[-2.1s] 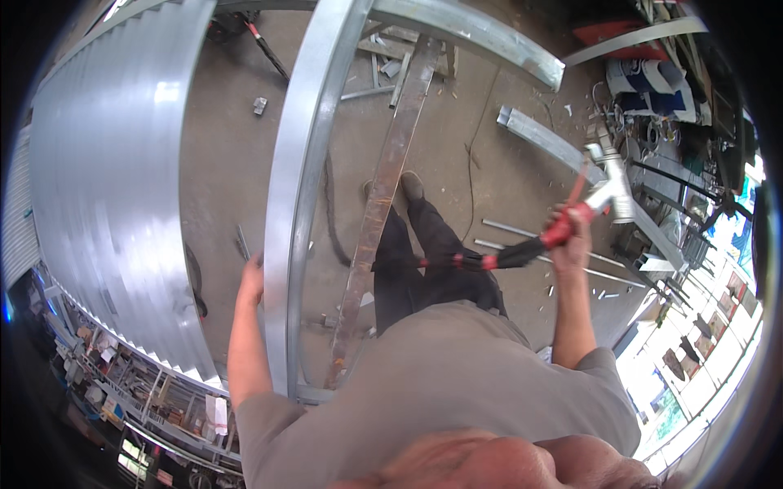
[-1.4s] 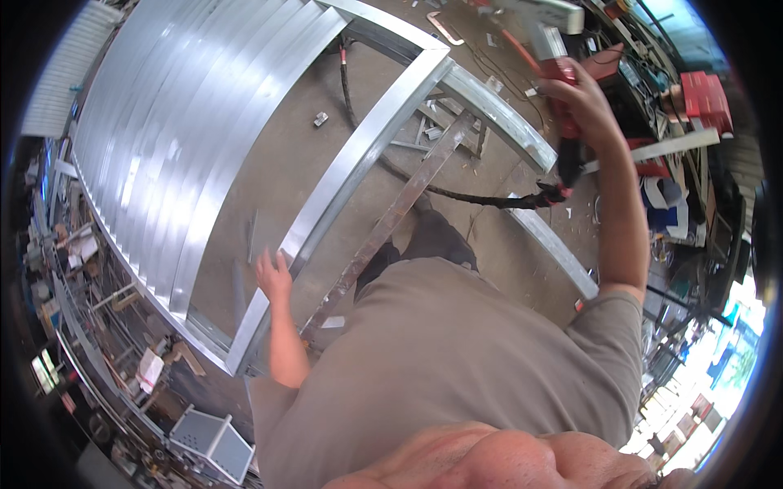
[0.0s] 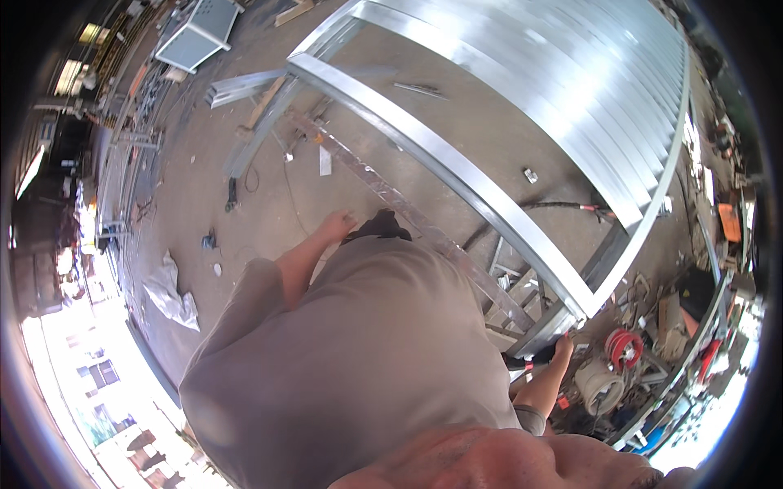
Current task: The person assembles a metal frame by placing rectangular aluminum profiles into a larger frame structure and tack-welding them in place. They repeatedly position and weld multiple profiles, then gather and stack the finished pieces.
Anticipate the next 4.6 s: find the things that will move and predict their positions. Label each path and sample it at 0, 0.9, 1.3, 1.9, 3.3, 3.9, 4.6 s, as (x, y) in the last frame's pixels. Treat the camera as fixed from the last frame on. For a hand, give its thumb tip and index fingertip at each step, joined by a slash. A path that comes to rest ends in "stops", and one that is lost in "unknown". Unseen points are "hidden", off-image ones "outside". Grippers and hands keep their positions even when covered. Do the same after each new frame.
red-handled welding gun: (544, 355) hidden hidden hidden (517, 387) stops
rectangular aluminum profile: (245, 82) (247, 65) (250, 18) outside (407, 37) (413, 35) (412, 26)
left hand: (354, 220)/(350, 212) (231, 85)/(220, 66) (257, 26)/outside (277, 12)/(292, 17) outside outside outside
right hand: (564, 330)/(562, 335) (475, 233)/(496, 236) (281, 52)/(300, 28) outside (586, 219)/(588, 205) (591, 216)/(591, 196) (563, 193)/(562, 178)

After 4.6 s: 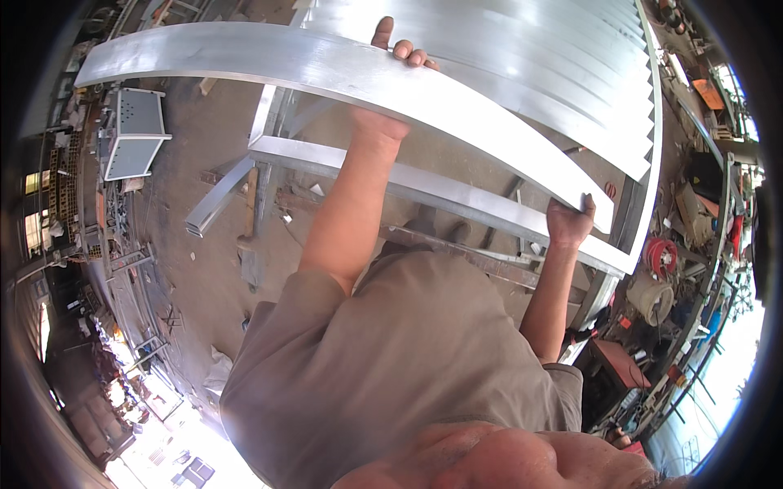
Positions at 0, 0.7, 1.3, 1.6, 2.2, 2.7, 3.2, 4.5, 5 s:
rectangular aluminum profile: (391, 86) (615, 100) (477, 126) (492, 134) (529, 139) (529, 138) (524, 139) stops
left hand: (341, 49)/(383, 21) (647, 100)/(592, 68) (528, 140)/(514, 126) (513, 128)/(504, 116) (486, 133)/(496, 106) stops
right hand: (588, 196)/(581, 179) (689, 201)/(692, 169) (623, 214)/(613, 203) (602, 189)/(596, 184) (591, 175)/(583, 171) stops

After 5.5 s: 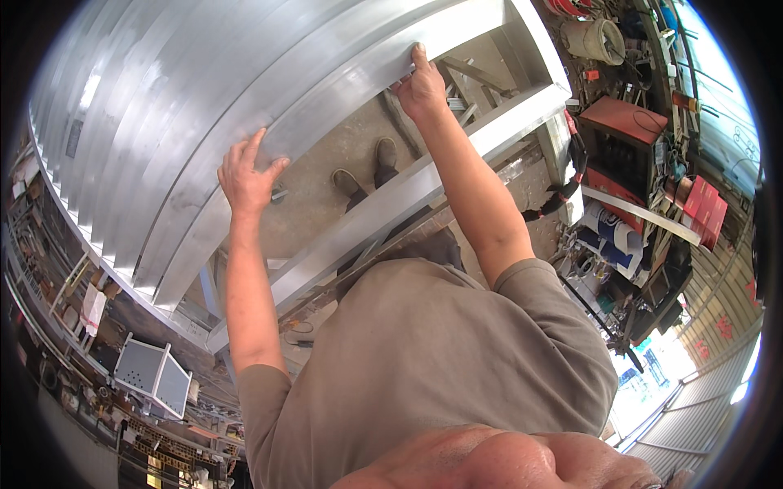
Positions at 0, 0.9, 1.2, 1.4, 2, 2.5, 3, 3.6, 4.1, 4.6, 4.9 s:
red-handled welding gun: (570, 125) (570, 125) (559, 119) (561, 116) (713, 226) outside outside outside outside outside outside
rectangular aluminum profile: (313, 116) (324, 82) (316, 96) (314, 99) (314, 111) (324, 113) (327, 118) stops
left hand: (286, 162)/(263, 130) (272, 165)/(254, 133) (266, 172)/(247, 139) (268, 174)/(248, 140) (277, 162)/(258, 130) stops
right hand: (418, 46)/(410, 48) (576, 110)/(578, 113) (536, 107)/(536, 105) (537, 102)/(538, 101) (724, 215)/(719, 192) outside outside outside outside outside outside

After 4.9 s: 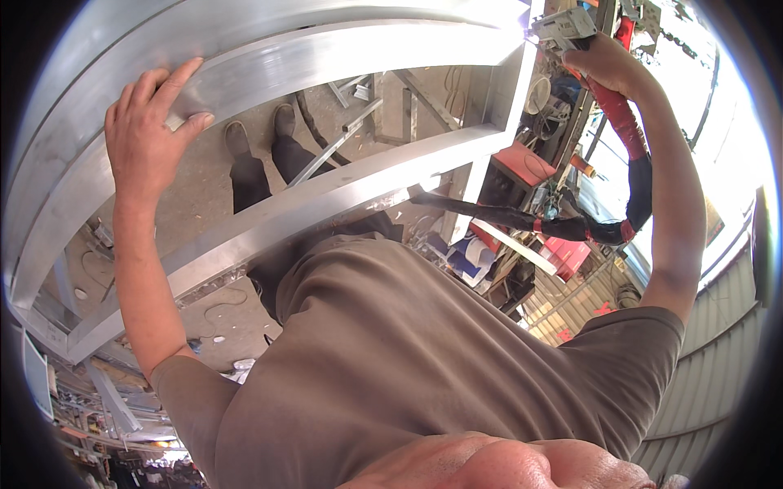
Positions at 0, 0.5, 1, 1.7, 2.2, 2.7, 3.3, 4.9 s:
red-handled welding gun: (587, 57) (592, 63) (639, 127) (494, 159) (482, 139) (482, 159) hidden hidden
rectangular aluminum profile: (259, 73) (259, 74) (256, 69) (228, 55) stops
rectangular aluminum profile: (108, 394) (108, 394) (108, 394) (108, 394) (108, 394) (108, 394) (95, 377) (137, 460)
left hand: (195, 116)/(195, 59) (196, 116)/(196, 60) (196, 115)/(195, 57) (144, 176)/(110, 161) (218, 290)/(196, 285) (160, 348)/(149, 357) (121, 407)/(109, 420) outside
right hand: (566, 59)/(571, 60) (571, 63)/(576, 65) (616, 112)/(616, 116) (490, 142)/(489, 141) (481, 110)/(474, 110) (482, 127)/(482, 124) (372, 198)/(380, 179) (266, 330)/(246, 361)

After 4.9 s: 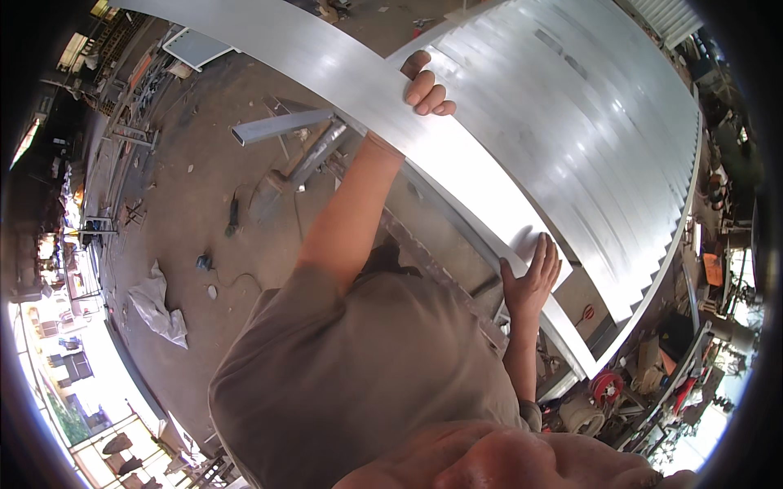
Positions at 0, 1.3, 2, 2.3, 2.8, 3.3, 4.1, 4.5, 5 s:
rectangular aluminum profile: (398, 110) (500, 108) (509, 156) (515, 170) (517, 150) (529, 139) (573, 85) (622, 235) (545, 220)
left hand: (385, 64)/(422, 61) (459, 69)/(482, 61) (474, 70)/(476, 68) (475, 73)/(489, 81) (500, 65)/(485, 53) (495, 61)/(502, 57) (638, 51)/(616, 20) (617, 252)/(635, 224) (547, 234)/(558, 221)
right hand: (508, 262)/(542, 233) (565, 293)/(551, 306) (547, 286)/(531, 302) (553, 287)/(530, 298) (572, 284)/(572, 276) (582, 283)/(582, 275) (573, 224)/(583, 209) (673, 350)/(685, 322) (620, 351)/(615, 334)

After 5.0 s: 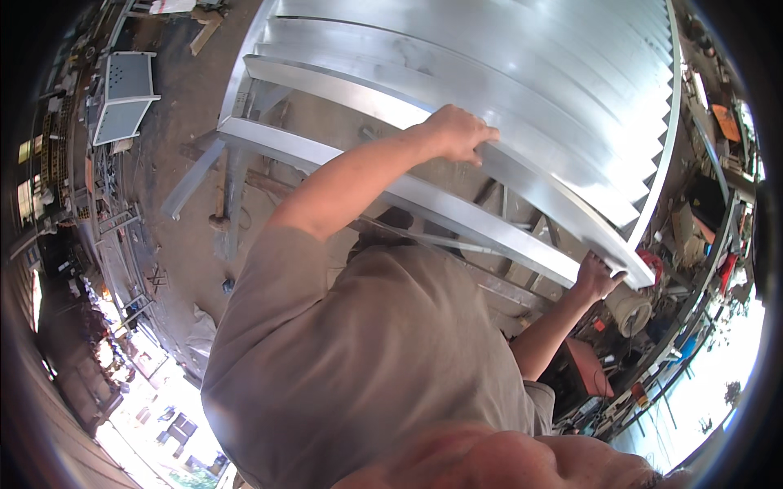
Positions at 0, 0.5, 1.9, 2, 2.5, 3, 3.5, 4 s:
rectangular aluminum profile: (477, 141) (473, 152) (456, 146) (463, 147) (488, 164) (442, 147) (443, 148) (447, 153)
left hand: (477, 164)/(489, 140) (429, 118)/(423, 98) (415, 114)/(410, 106) (414, 117)/(412, 105) (409, 127)/(407, 110) (417, 130)/(416, 112) (423, 133)/(419, 117) (425, 137)/(420, 122)
right hand: (627, 270)/(619, 247) (612, 242)/(603, 229) (602, 235)/(595, 226) (602, 236)/(594, 228) (605, 234)/(597, 225) (600, 237)/(594, 230) (602, 238)/(595, 228) (606, 240)/(598, 230)

